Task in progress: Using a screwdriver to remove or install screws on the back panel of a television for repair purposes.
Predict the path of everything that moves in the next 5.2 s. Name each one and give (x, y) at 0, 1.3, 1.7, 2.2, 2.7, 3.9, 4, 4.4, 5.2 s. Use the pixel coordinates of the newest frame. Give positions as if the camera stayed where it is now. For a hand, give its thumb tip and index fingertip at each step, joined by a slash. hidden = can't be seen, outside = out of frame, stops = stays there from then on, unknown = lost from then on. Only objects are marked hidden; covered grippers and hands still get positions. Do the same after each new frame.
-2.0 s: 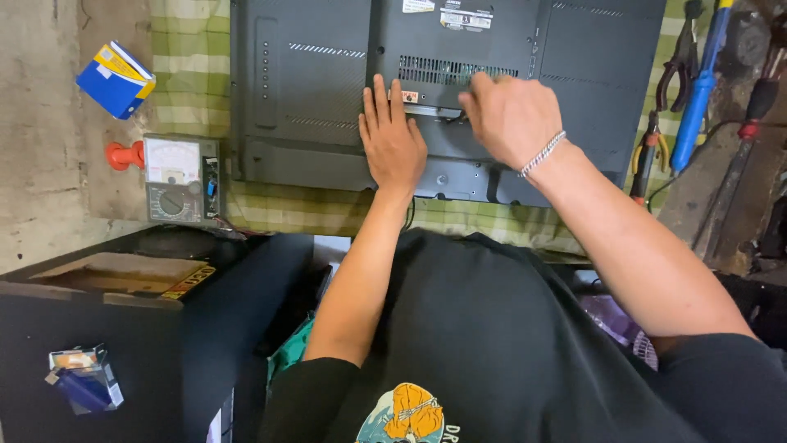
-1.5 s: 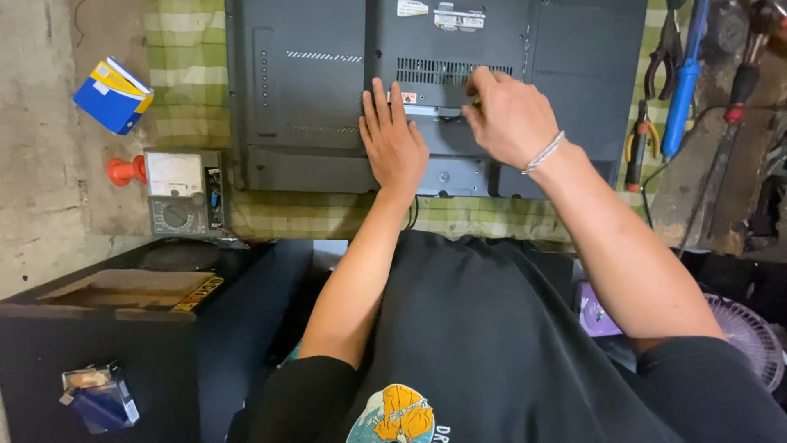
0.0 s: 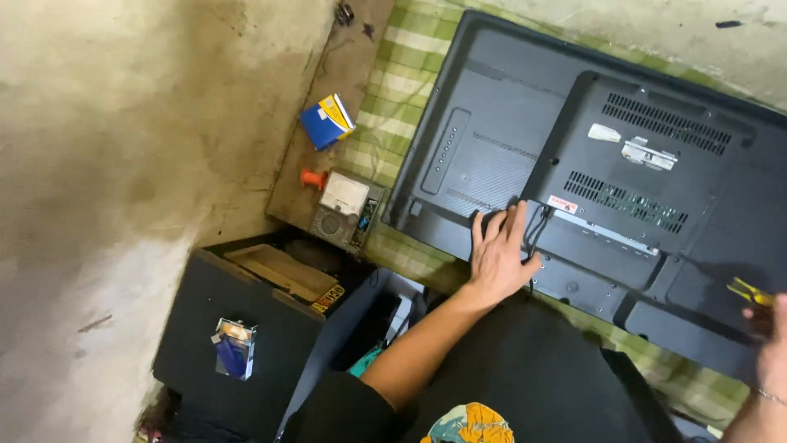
yellow-handled screwdriver: (742, 289) (728, 282) (726, 284) (727, 279) (729, 283) (732, 283) (733, 281) (734, 284) (728, 289)
left hand: (537, 254)/(522, 202) (390, 55)/(379, 27) (367, 36)/(366, 19) (358, 54)/(363, 36) (364, 78)/(369, 64) (357, 89)/(356, 80) (350, 83)/(349, 75) (420, 106)/(425, 101) (488, 164)/(495, 152)
right hand: (781, 302)/(763, 300) (712, 297)/(738, 295) (711, 296)/(742, 295) (713, 290)/(740, 289) (716, 294)/(741, 292) (718, 293)/(744, 290) (719, 294)/(744, 291) (717, 297)/(743, 294) (711, 301)/(738, 297)

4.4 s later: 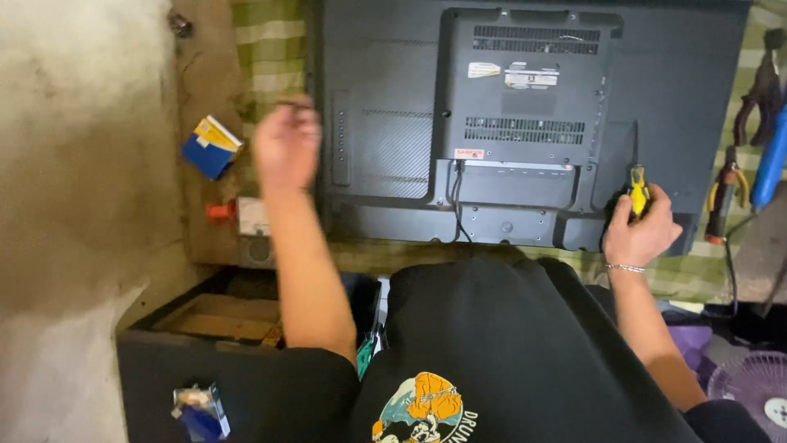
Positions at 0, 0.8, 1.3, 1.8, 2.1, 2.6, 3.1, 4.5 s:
yellow-handled screwdriver: (638, 182) (635, 188) (613, 208) (535, 264) (534, 274) (580, 295) (601, 288) (584, 251)
single small black screw: hidden hidden hidden (469, 204) (472, 216) (520, 233) (544, 235) hidden
left hand: (289, 113)/(291, 106) (381, 148)/(384, 133) (406, 185)/(405, 174) (461, 198)/(468, 203) (468, 206)/(475, 213) (516, 225)/(523, 230) (539, 226)/(548, 229) (542, 241)/(538, 230)
right hand: (628, 200)/(649, 188) (624, 204)/(645, 193) (611, 224)/(623, 208) (545, 278)/(548, 258) (540, 287)/(543, 273) (583, 306)/(588, 291) (605, 302)/(610, 286) (591, 255)/(591, 258)

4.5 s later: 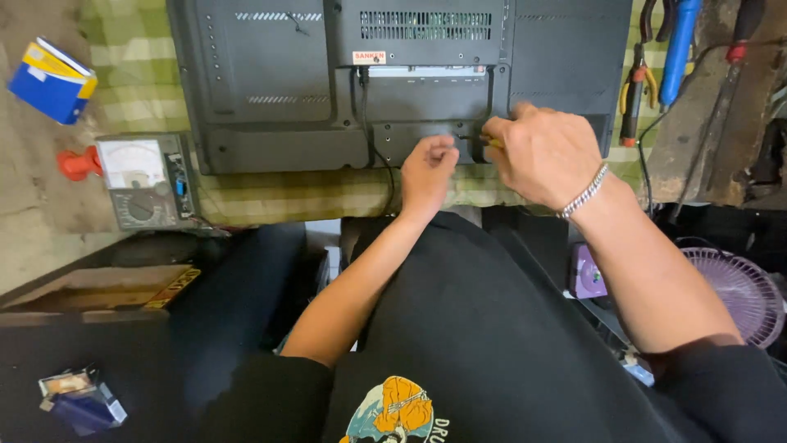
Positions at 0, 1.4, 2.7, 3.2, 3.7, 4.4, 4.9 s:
yellow-handled screwdriver: (492, 141) (569, 118) (588, 78) (589, 78) (590, 80) (594, 78) (548, 29)
left hand: (456, 150)/(453, 141) (470, 128)/(461, 128) (279, 32)/(289, 18) (275, 24)/(280, 23) (279, 30)/(280, 28) (171, 6)/(183, 6) outside
right hand: (498, 143)/(500, 149) (574, 128)/(576, 109) (578, 114)/(593, 79) (578, 109)/(594, 73) (578, 111)/(594, 74) (581, 110)/(597, 76) (548, 64)/(559, 36)

